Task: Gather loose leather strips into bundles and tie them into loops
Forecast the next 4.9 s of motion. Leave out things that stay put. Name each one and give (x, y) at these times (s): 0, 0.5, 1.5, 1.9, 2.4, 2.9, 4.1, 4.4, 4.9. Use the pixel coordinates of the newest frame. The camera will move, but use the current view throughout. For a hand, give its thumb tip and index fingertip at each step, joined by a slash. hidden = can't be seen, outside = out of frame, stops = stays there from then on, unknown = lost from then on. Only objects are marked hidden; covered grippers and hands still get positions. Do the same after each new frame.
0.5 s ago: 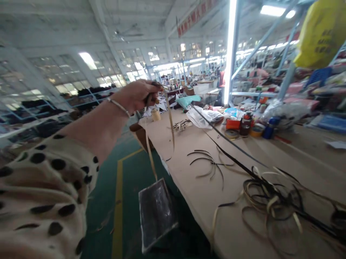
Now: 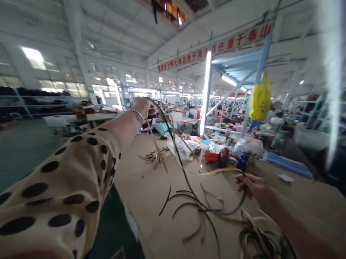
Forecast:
loose bunch of long leather strips: (172, 137) (161, 185) (167, 190) stops
coiled bundle of black and tan leather strips: (262, 239) (262, 239) (262, 239) (262, 239) (262, 239) (259, 258) outside stops
left hand: (155, 95)/(156, 100) (162, 163)/(157, 159) outside outside outside outside outside outside outside
right hand: (242, 176)/(237, 180) (212, 233)/(207, 222) outside outside outside outside outside outside/(344, 256) outside

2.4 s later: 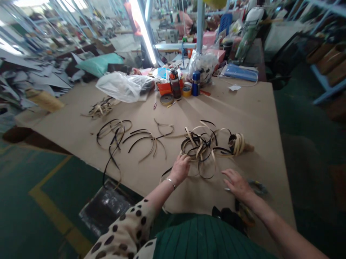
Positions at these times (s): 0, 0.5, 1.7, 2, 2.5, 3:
coiled bundle of black and tan leather strips: (195, 147) (188, 154) (151, 171) stops
left hand: (187, 165)/(191, 159) (179, 166)/(179, 168) (222, 162)/(223, 160) (200, 167)/(208, 161) (176, 173)/(177, 172) (197, 156)/(199, 158)
right hand: (224, 179)/(220, 174) (239, 151)/(230, 143) (235, 146)/(243, 133) (235, 145)/(241, 133) (239, 147)/(241, 134) (238, 149)/(241, 135)

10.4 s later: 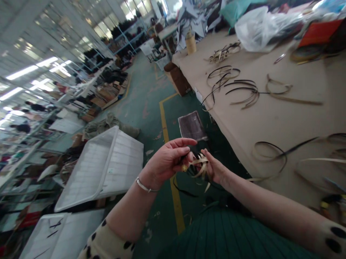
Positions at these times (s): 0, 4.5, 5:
left hand: (192, 149)/(195, 144) outside (277, 219)/(284, 166)

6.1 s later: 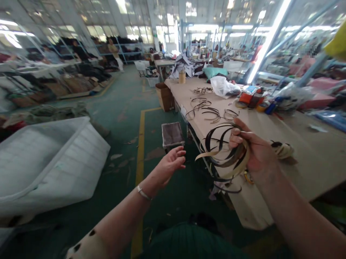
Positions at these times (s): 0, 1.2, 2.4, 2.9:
coiled bundle of black and tan leather strips: (226, 150) (172, 170) (195, 184) (186, 196)
single black and tan leather strip: hidden (136, 154) (113, 136) hidden
left hand: (186, 156)/(184, 147) (123, 164)/(123, 168) unknown
right hand: (240, 134)/(239, 120) (173, 183)/(171, 160) (204, 183)/(202, 181) (189, 191)/(186, 177)

